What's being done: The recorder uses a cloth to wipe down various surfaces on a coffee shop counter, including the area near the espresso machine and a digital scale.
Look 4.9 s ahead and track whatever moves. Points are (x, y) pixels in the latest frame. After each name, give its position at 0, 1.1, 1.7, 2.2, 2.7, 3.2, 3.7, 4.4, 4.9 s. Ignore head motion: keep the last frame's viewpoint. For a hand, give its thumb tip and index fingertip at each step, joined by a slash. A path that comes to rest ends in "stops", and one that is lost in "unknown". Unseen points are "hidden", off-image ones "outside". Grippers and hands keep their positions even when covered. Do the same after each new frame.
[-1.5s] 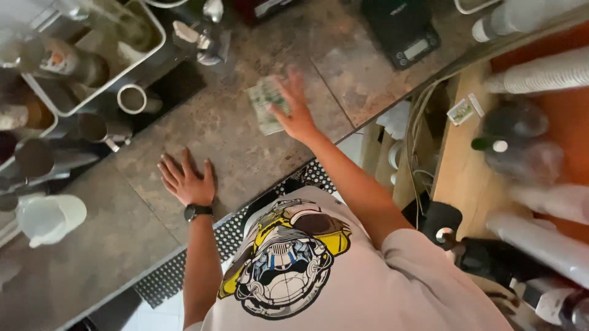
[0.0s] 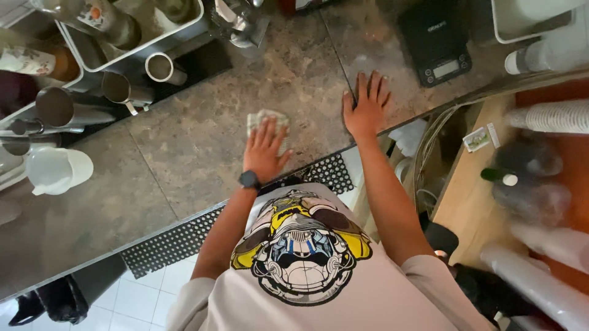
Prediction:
green and white checked cloth: (268, 131) (197, 131) (198, 143) (249, 145) (191, 121) (218, 144) (189, 122) (198, 125) (188, 122)
left hand: (290, 150)/(284, 124) (238, 135)/(216, 116) (228, 150)/(212, 128) (270, 165)/(263, 139) (227, 127)/(204, 107) (247, 154)/(231, 130) (222, 126)/(200, 107) (230, 133)/(209, 113) (222, 126)/(200, 109)

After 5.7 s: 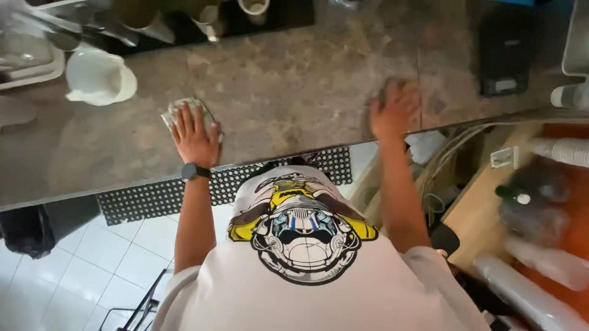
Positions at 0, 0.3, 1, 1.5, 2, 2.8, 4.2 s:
green and white checked cloth: (189, 118) (189, 96) (149, 117) (161, 124) (268, 106) (307, 102) (364, 96)
white plastic measuring jug: (99, 77) (99, 77) (99, 77) (100, 69) (50, 91) (44, 99) (44, 99)
left hand: (218, 124)/(202, 103) (221, 112)/(210, 92) (175, 130)/(160, 108) (110, 88)/(18, 76) (59, 96)/outside (107, 110)/(73, 100) (161, 107)/(134, 83)
right hand: (372, 94)/(391, 78) (287, 124)/(299, 103) (284, 123)/(295, 103) (166, 149)/(166, 117) (263, 121)/(269, 104) (294, 117)/(307, 95) (342, 105)/(359, 88)

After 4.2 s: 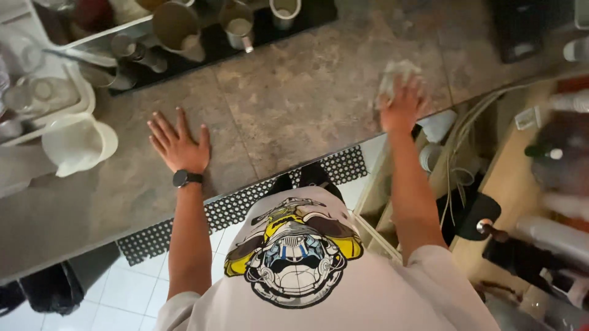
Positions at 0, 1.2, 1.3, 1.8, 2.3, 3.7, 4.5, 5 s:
green and white checked cloth: (400, 81) (330, 108) (326, 109) (346, 82) (368, 24) outside outside outside
clear holder with metal spoons: hidden outside outside (487, 20) (528, 2) stops
left hand: (207, 127)/(180, 108) (325, 134)/(318, 109) (326, 131)/(322, 107) (348, 101)/(340, 77) (393, 46)/(386, 12) (396, 26)/outside (390, 27)/outside (407, 7)/outside
right hand: (379, 94)/(394, 74) outside/(366, 5) (363, 6)/(381, 22) (453, 24)/(462, 38) (436, 54)/(472, 46) (430, 54)/(469, 44) (427, 57)/(465, 47) (428, 55)/(468, 42)

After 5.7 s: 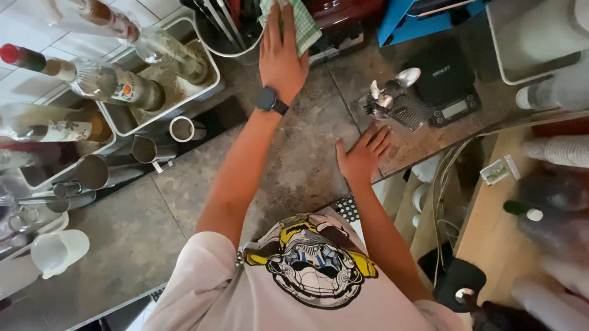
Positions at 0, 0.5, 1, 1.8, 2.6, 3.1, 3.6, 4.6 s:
green and white checked cloth: (296, 22) (297, 22) (305, 28) outside outside outside outside outside
left hand: (303, 47)/(291, 14) (300, 53)/(302, 14) (308, 58)/(317, 21) outside outside outside outside outside

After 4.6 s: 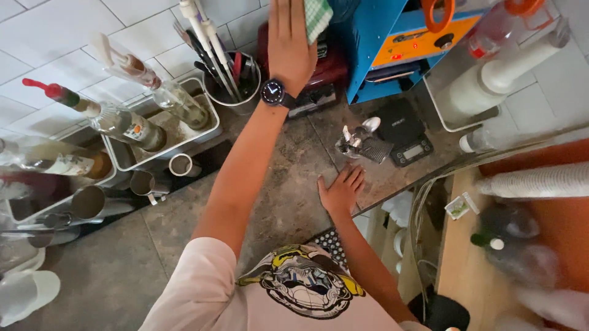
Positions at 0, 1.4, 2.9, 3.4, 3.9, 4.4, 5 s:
green and white checked cloth: (315, 17) (302, 10) (283, 11) hidden hidden hidden hidden
left hand: (309, 42)/outside (307, 27)/outside (288, 13)/outside (309, 63)/(303, 44) (293, 106)/(287, 94) (256, 98)/(250, 89) (298, 6)/outside
right hand: (320, 178)/(350, 164) (323, 174)/(355, 163) (331, 177)/(342, 171) (373, 255)/(328, 255) (340, 267)/(321, 252) (312, 173)/(315, 169) (331, 173)/(338, 156)

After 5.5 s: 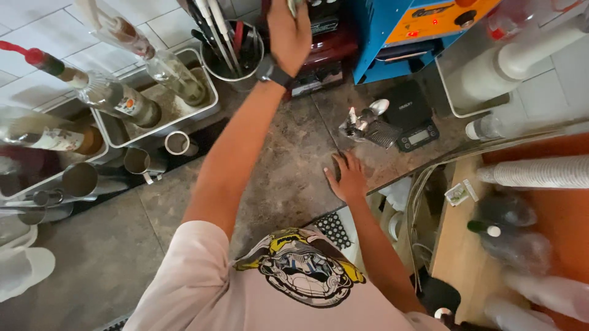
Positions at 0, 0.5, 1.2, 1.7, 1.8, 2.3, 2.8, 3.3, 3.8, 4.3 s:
green and white checked cloth: (294, 7) (312, 12) (338, 19) (342, 18) (340, 20) (305, 46) (283, 63) (342, 43) (281, 56) (346, 9)

